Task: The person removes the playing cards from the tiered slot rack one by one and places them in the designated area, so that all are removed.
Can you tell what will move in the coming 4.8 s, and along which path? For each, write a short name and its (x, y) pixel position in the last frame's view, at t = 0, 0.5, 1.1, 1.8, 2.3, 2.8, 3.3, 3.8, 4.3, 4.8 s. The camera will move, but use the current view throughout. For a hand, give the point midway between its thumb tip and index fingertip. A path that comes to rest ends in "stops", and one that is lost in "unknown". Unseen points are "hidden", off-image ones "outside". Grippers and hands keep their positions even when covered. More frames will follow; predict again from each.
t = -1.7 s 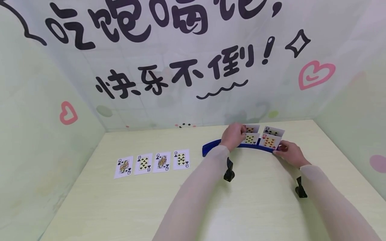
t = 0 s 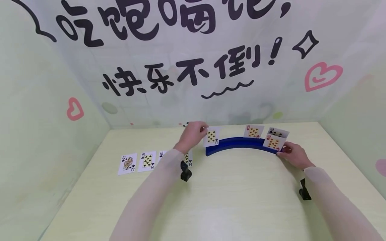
eight of spades playing card: (212, 137) (184, 144) (152, 155) (127, 175) (122, 184) (122, 189) stops
left hand: (201, 129) (175, 136) (142, 147) (117, 164) (112, 174) (111, 180) (112, 181) (112, 181) (117, 173) (143, 159)

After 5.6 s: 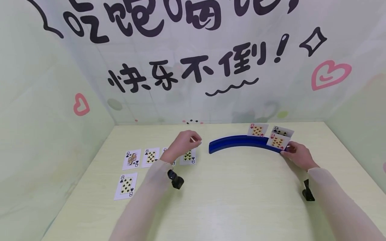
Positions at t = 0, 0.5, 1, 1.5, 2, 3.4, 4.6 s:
eight of hearts playing card: (258, 131) (258, 131) (258, 131) (258, 131) (259, 132) (225, 129) (164, 157)
left hand: (195, 142) (217, 134) (237, 127) (247, 126) (250, 129) (214, 121) (153, 148)

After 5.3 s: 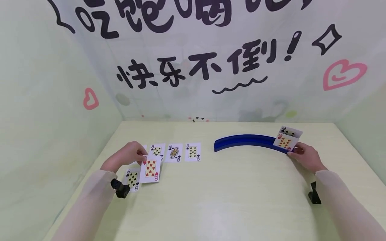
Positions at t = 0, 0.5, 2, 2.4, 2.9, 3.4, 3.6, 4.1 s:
eight of hearts playing card: (151, 169) (149, 174) (154, 176) stops
left hand: (142, 158) (141, 163) (145, 166) (145, 166) (145, 167) (157, 159) (173, 154) (222, 145)

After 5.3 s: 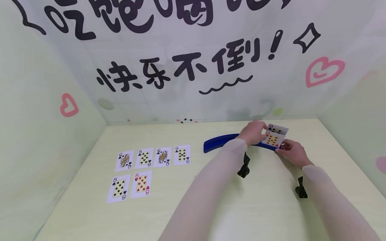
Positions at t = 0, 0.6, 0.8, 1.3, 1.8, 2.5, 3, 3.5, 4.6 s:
nine of hearts playing card: (273, 140) (273, 141) (274, 141) (272, 141) (269, 140) (254, 134) (239, 132) (220, 142) (168, 168)
left hand: (260, 133) (261, 135) (262, 137) (260, 136) (258, 133) (243, 128) (227, 127) (208, 134) (158, 159)

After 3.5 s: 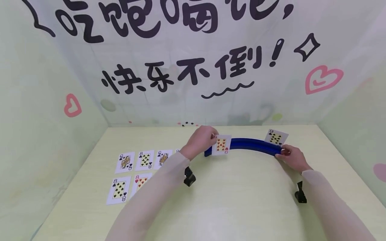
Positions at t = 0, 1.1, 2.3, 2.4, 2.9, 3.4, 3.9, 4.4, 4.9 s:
nine of hearts playing card: (221, 145) (170, 170) (161, 182) (162, 183) (162, 184) (162, 185) stops
left hand: (210, 137) (160, 161) (150, 172) (151, 173) (152, 174) (152, 174) (165, 161) (199, 151) (231, 142)

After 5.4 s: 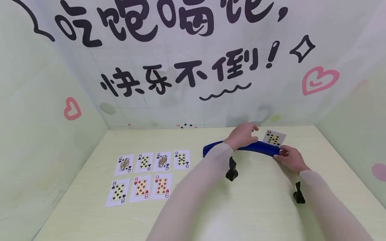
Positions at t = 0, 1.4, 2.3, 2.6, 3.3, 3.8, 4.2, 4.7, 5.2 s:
nine of spades playing card: (274, 139) (277, 143) (266, 139) (254, 135) (211, 146) (194, 158) (186, 170) (183, 179) (182, 183)
left hand: (250, 134) (265, 138) (254, 129) (240, 127) (199, 139) (183, 149) (175, 160) (172, 166) (171, 171)

